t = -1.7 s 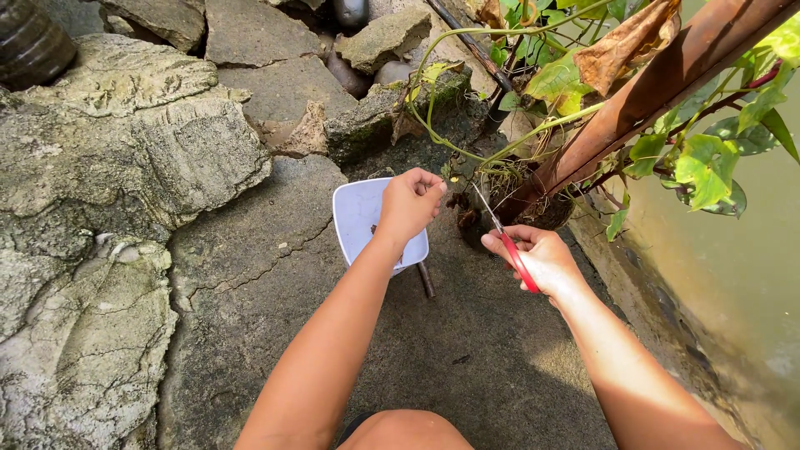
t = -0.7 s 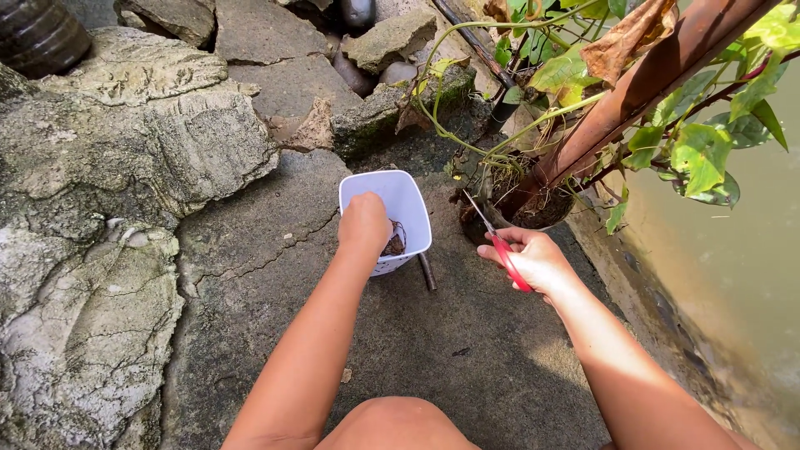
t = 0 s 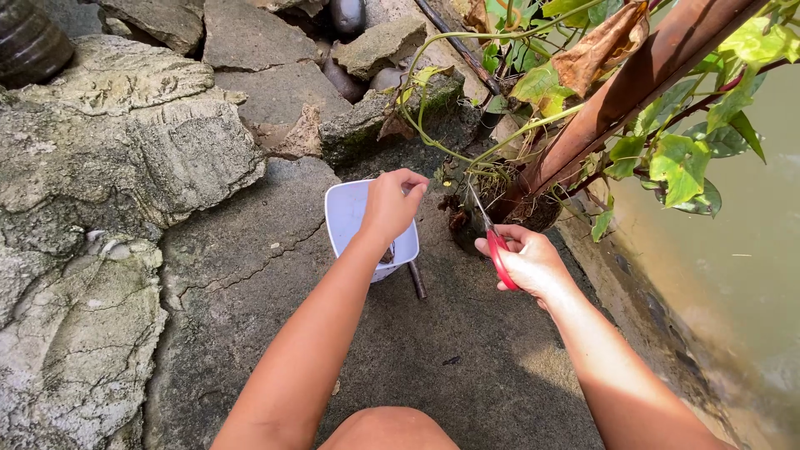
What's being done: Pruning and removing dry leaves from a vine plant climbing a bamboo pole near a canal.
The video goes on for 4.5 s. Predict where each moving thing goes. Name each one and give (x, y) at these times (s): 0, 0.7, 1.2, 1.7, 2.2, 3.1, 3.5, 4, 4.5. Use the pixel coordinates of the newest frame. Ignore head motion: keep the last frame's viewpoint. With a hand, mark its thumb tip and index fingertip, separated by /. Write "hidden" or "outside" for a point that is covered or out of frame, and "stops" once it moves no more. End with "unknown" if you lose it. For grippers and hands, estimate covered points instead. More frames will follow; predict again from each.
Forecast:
left hand: (422, 186)/(424, 180) (465, 177)/(471, 172) (468, 185)/(468, 182) (472, 186)/(471, 186) (476, 186)/(475, 185) (475, 189)/(473, 188) (475, 193)/(475, 191) (475, 199)/(473, 197) (450, 178)/(450, 180)
right hand: (476, 242)/(488, 233) (481, 234)/(488, 231) (480, 234)/(487, 231) (478, 223)/(486, 221) (480, 218)/(483, 220) (478, 222)/(486, 221) (478, 216)/(482, 218) (474, 213)/(478, 216) (466, 222)/(472, 227)

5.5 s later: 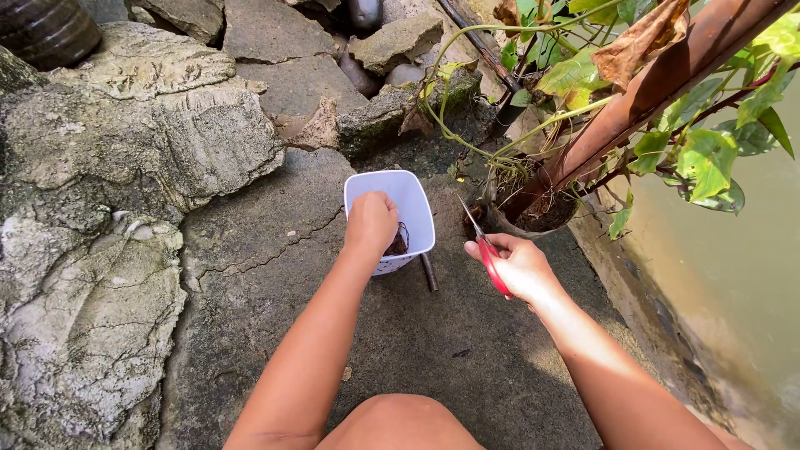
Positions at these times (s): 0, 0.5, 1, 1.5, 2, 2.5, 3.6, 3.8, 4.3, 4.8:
red-handled scissors: (485, 252) (478, 255) (498, 253) (535, 259) (537, 258) (539, 257) (468, 259) (450, 262) (439, 262) (445, 259)
crumpled brown leaf scrap: hidden hidden hidden hidden hidden hidden (429, 210) (408, 209) (399, 232) hidden
left hand: (391, 210)/(389, 212) (398, 205)/(397, 205) (445, 181)/(446, 181) (491, 200)/(492, 196) (493, 209)/(488, 207) (493, 216)/(485, 202) (417, 181)/(418, 177) (401, 189)/(402, 185) (382, 209)/(386, 201) (392, 200)/(396, 194)
right hand: (467, 248)/(481, 243) (459, 253)/(475, 244) (482, 249)/(490, 246) (519, 251)/(521, 252) (522, 247)/(523, 249) (524, 247)/(525, 247) (450, 259)/(454, 255) (435, 261)/(438, 257) (421, 262)/(429, 259) (427, 257)/(433, 253)

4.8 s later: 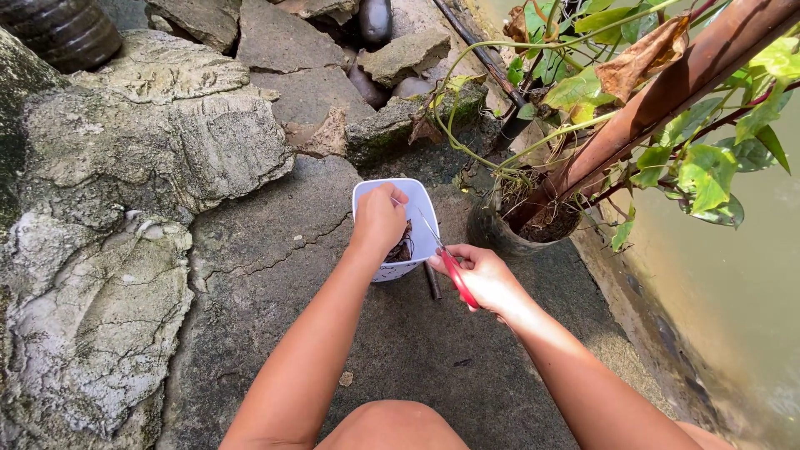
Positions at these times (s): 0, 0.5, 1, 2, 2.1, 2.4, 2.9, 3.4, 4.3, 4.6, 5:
red-handled scissors: (449, 264) (452, 260) (464, 241) (470, 216) (468, 213) (465, 198) (459, 175) (463, 160) (461, 169) stops
left hand: (397, 206)/(401, 201) (407, 189)/(410, 185) (411, 150)/(415, 148) (432, 113)/(431, 108) (433, 113)/(431, 108) (435, 113)/(433, 108) (434, 114)/(433, 110) (437, 121)/(435, 114) (434, 116)/(432, 115) (432, 115)/(429, 114) (428, 118)/(426, 115)
right hand: (431, 261)/(437, 258) (435, 255)/(439, 249) (445, 234)/(445, 228) (453, 202)/(444, 198) (453, 198)/(444, 195) (449, 181)/(440, 187) (445, 157)/(435, 168) (445, 145)/(444, 165) (445, 152)/(441, 168) (437, 158)/(440, 166) (436, 152)/(435, 165)

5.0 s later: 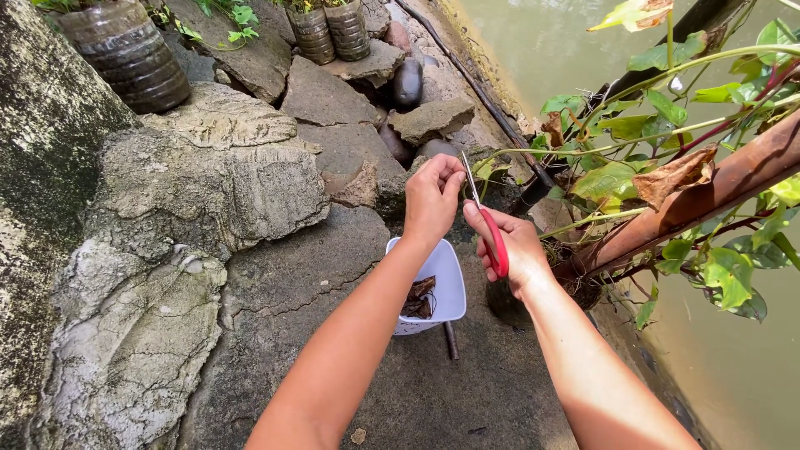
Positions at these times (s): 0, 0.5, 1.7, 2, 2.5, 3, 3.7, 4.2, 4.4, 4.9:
red-handled scissors: (486, 222) (483, 218) (483, 215) (471, 232) (468, 276) (462, 303) (455, 293) (434, 296) (421, 294) (359, 299)
dark brown dry leaf: hidden hidden hidden (441, 232) (428, 274) (428, 280) hidden hidden hidden hidden
left hand: (461, 174)/(459, 171) (463, 178)/(461, 173) (452, 187)/(450, 186) (446, 189)/(443, 188) (438, 230)/(436, 232) (421, 251)/(427, 246) (453, 263)/(452, 259) (436, 258)/(439, 254) (418, 253)/(421, 247) (355, 273)/(363, 264)
right hand: (469, 207)/(463, 217) (466, 204)/(462, 212) (467, 195)/(462, 206) (454, 221)/(457, 211) (450, 267)/(454, 254) (446, 288)/(451, 275) (446, 297)/(463, 267) (435, 301)/(450, 265) (446, 285)/(451, 267) (482, 285)/(479, 267)

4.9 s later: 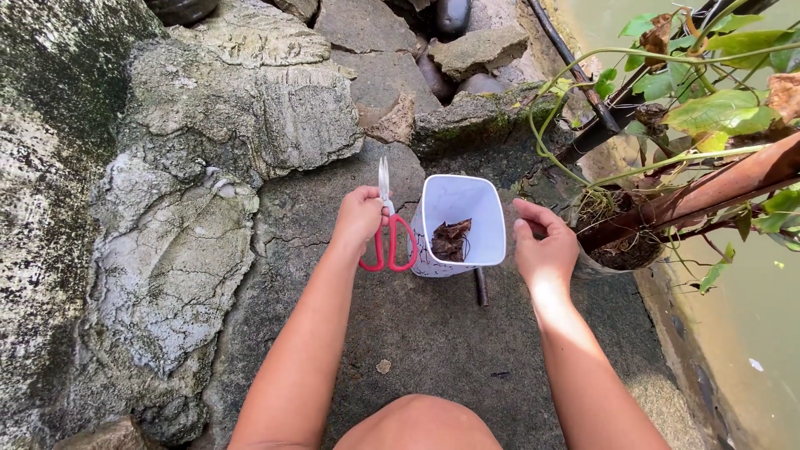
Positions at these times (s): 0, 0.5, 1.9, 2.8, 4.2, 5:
red-handled scissors: (388, 222) (396, 278) (410, 287) stops
dark rusty knife: (480, 286) (480, 286) (481, 279) (523, 197) outside hidden
left hand: (381, 203)/(389, 195) (390, 259)/(388, 249) (393, 242)/(393, 237) (424, 150)/(429, 143) outside outside
right hand: (520, 220)/(519, 201) (488, 288)/(487, 277) (482, 297)/(491, 276) (521, 243)/(528, 224) (644, 209)/(630, 198) (725, 186)/(700, 200)

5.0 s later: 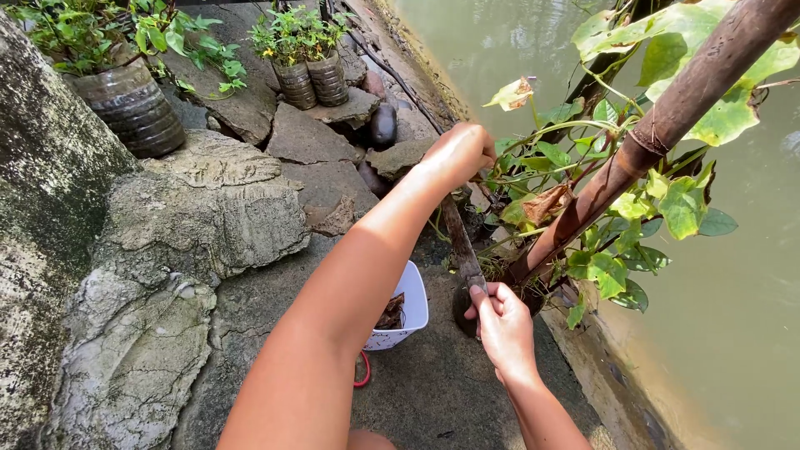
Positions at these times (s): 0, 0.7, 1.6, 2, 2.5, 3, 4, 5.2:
dark rusty knife: (464, 250) (489, 217) (487, 205) (488, 197) (457, 243) (425, 299) (421, 308) (456, 317)
white plastic container: (399, 307) (399, 307) (399, 307) (399, 307) (399, 307) (399, 307) (399, 307) (435, 315)
curled brown dry leaf: hidden hidden hidden hidden (437, 198) (408, 269) hidden hidden
left hand: (486, 167)/(491, 160) (473, 171)/(471, 165) (477, 175)/(470, 172) (475, 158)/(472, 155) (432, 175)/(431, 174) (405, 251)/(403, 253) (379, 276)/(381, 270) (416, 310)/(407, 302)
right hand: (475, 290)/(472, 296) (480, 263)/(500, 223) (482, 244)/(495, 209) (483, 242)/(500, 204) (460, 289)/(469, 249) (434, 330)/(436, 296) (432, 337)/(431, 309) (469, 344)/(466, 319)

